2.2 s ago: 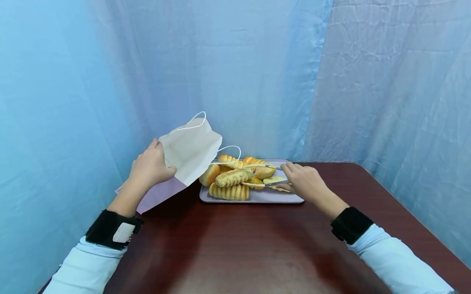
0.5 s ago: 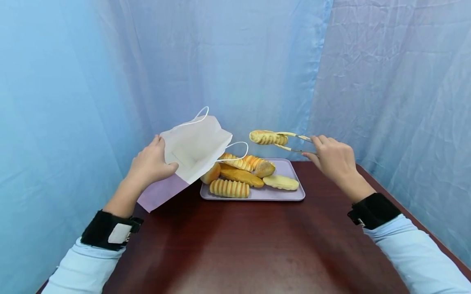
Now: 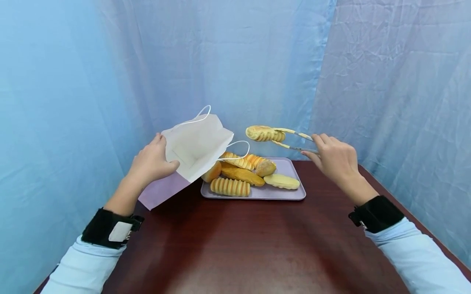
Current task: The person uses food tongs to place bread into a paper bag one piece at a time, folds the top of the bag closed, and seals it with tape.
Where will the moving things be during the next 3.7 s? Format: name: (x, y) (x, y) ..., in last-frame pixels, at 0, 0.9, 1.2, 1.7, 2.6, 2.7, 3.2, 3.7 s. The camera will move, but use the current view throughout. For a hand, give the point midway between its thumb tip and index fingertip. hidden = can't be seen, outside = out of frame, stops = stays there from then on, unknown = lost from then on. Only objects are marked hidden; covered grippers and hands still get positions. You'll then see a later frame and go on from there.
metal tongs with cream tips: (298, 141) (292, 140) (284, 141) (266, 143) (251, 137) (246, 139) (215, 151) hidden
ridged long bread with greenish topping: (266, 134) (256, 133) (249, 135) (231, 139) (216, 138) (213, 141) (188, 156) hidden
right hand: (309, 147) (301, 145) (294, 146) (276, 147) (260, 140) (255, 142) (225, 152) unknown

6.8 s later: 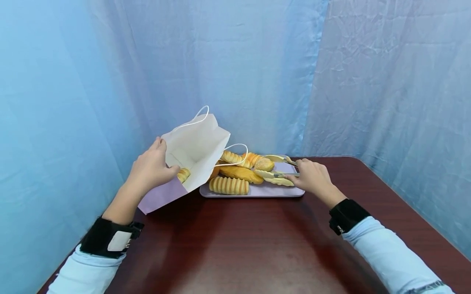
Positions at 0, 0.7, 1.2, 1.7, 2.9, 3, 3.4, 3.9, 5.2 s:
metal tongs with cream tips: (284, 167) (284, 167) (285, 165) (284, 163) (283, 163) (282, 163) (282, 163) (281, 163) (283, 151)
small round sugared bun: (264, 164) (264, 164) (266, 162) (264, 160) (262, 160) (262, 160) (261, 159) (259, 160) (260, 145)
right hand: (293, 176) (292, 174) (295, 172) (295, 170) (292, 170) (292, 170) (290, 168) (288, 167) (291, 155)

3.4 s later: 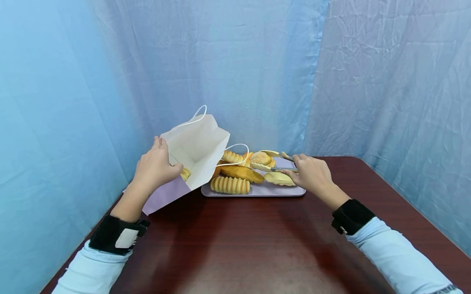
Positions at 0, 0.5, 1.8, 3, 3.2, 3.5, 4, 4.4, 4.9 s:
metal tongs with cream tips: (282, 163) (281, 163) (284, 151) (276, 140) (272, 140) (261, 142) (227, 157) (210, 171) (206, 175)
small round sugared bun: (261, 159) (260, 160) (261, 145) (249, 132) (245, 133) (234, 136) (199, 157) (189, 173) (189, 179)
right hand: (290, 168) (289, 166) (291, 155) (285, 143) (281, 144) (270, 147) (235, 160) (221, 177) (217, 181)

